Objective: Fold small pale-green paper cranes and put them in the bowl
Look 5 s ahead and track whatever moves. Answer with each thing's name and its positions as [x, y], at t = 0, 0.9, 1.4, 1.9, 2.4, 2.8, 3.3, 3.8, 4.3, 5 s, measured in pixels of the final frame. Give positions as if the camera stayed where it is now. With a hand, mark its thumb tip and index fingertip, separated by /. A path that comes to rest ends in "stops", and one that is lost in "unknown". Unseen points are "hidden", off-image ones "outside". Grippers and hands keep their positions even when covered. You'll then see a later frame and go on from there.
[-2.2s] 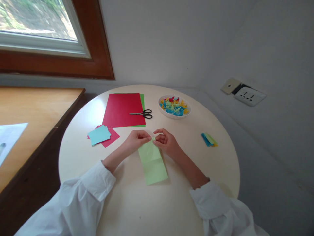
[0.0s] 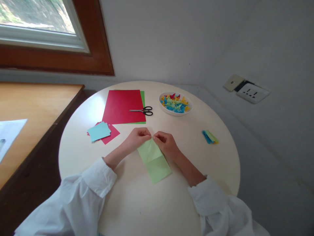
pale-green paper strip: [155, 164] [165, 155] [159, 151] [151, 158] [147, 160] [146, 154] [149, 154] [149, 159] [148, 162] [154, 157]
left hand: [151, 137]/[150, 140] [148, 136]/[147, 136] [153, 128]/[152, 133] [152, 134]/[150, 139] [150, 137]/[151, 140] [146, 132]/[146, 136] [151, 132]/[149, 137] [151, 134]/[151, 137] [151, 137]/[151, 139] [149, 135]/[148, 137]
right hand: [153, 138]/[154, 142] [165, 129]/[166, 134] [165, 128]/[165, 132] [157, 134]/[157, 132] [156, 137]/[155, 138] [163, 133]/[162, 134] [156, 135]/[156, 135] [154, 138]/[155, 142] [154, 138]/[155, 144] [158, 134]/[158, 138]

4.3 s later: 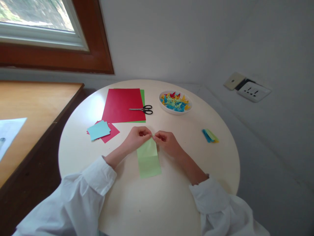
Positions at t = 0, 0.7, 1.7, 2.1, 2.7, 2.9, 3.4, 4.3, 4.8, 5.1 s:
pale-green paper strip: [148, 161] [154, 156] [156, 149] [152, 152] [149, 158] [148, 154] [147, 145] [153, 142] [156, 144] [157, 145]
left hand: [151, 136]/[151, 138] [149, 134]/[148, 136] [149, 123]/[149, 130] [152, 130]/[149, 136] [153, 134]/[152, 139] [152, 132]/[150, 137] [145, 122]/[144, 128] [145, 122]/[145, 127] [148, 125]/[149, 127] [152, 128]/[152, 130]
right hand: [154, 137]/[155, 143] [158, 133]/[158, 137] [165, 127]/[165, 132] [159, 131]/[159, 131] [158, 135]/[156, 137] [159, 133]/[158, 135] [164, 128]/[163, 129] [159, 132]/[156, 128] stops

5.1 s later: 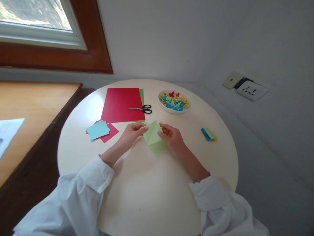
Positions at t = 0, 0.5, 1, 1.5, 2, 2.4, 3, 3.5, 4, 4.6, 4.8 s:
pale-green paper strip: [156, 144] [157, 145] [156, 142] [150, 137] [138, 141] [139, 143] [144, 144] [138, 141] stops
left hand: [151, 127]/[151, 129] [153, 136]/[152, 132] [152, 132]/[151, 134] [150, 130]/[146, 129] [144, 130]/[143, 130] [142, 133]/[145, 130] [144, 139]/[153, 135] [146, 141]/[153, 133] [148, 141]/[152, 132] [151, 142]/[152, 132] [151, 142]/[153, 133]
right hand: [157, 133]/[155, 125] [157, 133]/[154, 126] [157, 133]/[154, 126] [161, 129]/[161, 122] [164, 129]/[161, 126] [162, 132]/[158, 131] [163, 132]/[159, 132] stops

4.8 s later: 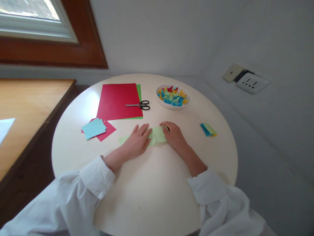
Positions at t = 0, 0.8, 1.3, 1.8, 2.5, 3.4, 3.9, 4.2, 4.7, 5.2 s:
pale-green paper strip: [136, 140] [136, 140] [136, 140] [136, 140] [136, 140] [136, 139] [136, 140] [136, 140] [137, 139] [144, 138]
small pale-green paper square: [159, 134] [161, 134] [161, 134] [161, 134] [162, 135] [162, 134] [162, 133] [162, 133] [165, 131] [164, 129]
left hand: [149, 139]/[152, 130] [149, 139]/[153, 133] [149, 139]/[153, 133] [148, 140]/[154, 135] [148, 140]/[155, 136] [145, 144]/[157, 139] [145, 144]/[158, 140] [145, 144]/[159, 141] [143, 145]/[161, 141] [154, 146]/[147, 123]
right hand: [163, 127]/[159, 126] [166, 130]/[163, 122] [167, 130]/[161, 124] [167, 131]/[164, 124] [168, 131]/[163, 124] [168, 131]/[163, 123] [169, 132]/[163, 123] [169, 131]/[163, 122] [171, 129]/[167, 120] [171, 128]/[169, 120]

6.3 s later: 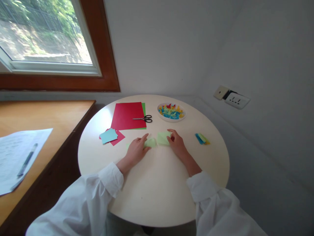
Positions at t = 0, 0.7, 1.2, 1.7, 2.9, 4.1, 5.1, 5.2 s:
pale-green paper strip: [147, 142] [139, 129] [127, 121] stops
left hand: [149, 147]/[148, 135] [140, 132]/[141, 123] [136, 120]/[134, 112] [143, 123]/[143, 119] [152, 136]/[155, 133] [149, 150]/[156, 146] [150, 157]/[158, 155] [150, 156]/[158, 155]
right hand: [168, 137]/[167, 131] [168, 137]/[166, 131] [168, 137]/[166, 130] [167, 136]/[164, 135] [166, 137]/[161, 133] [164, 145]/[159, 146] [163, 143]/[163, 144] [163, 143]/[162, 142]

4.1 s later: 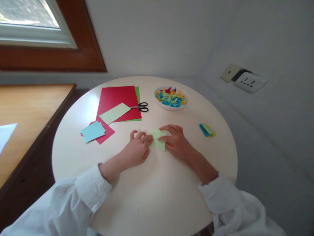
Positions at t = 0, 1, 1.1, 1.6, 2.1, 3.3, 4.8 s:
left hand: [147, 148]/[155, 142] [148, 157]/[158, 154] [148, 157]/[158, 154] [150, 153]/[156, 153] [159, 162]/[164, 149] [159, 162]/[163, 148] [161, 160]/[163, 145]

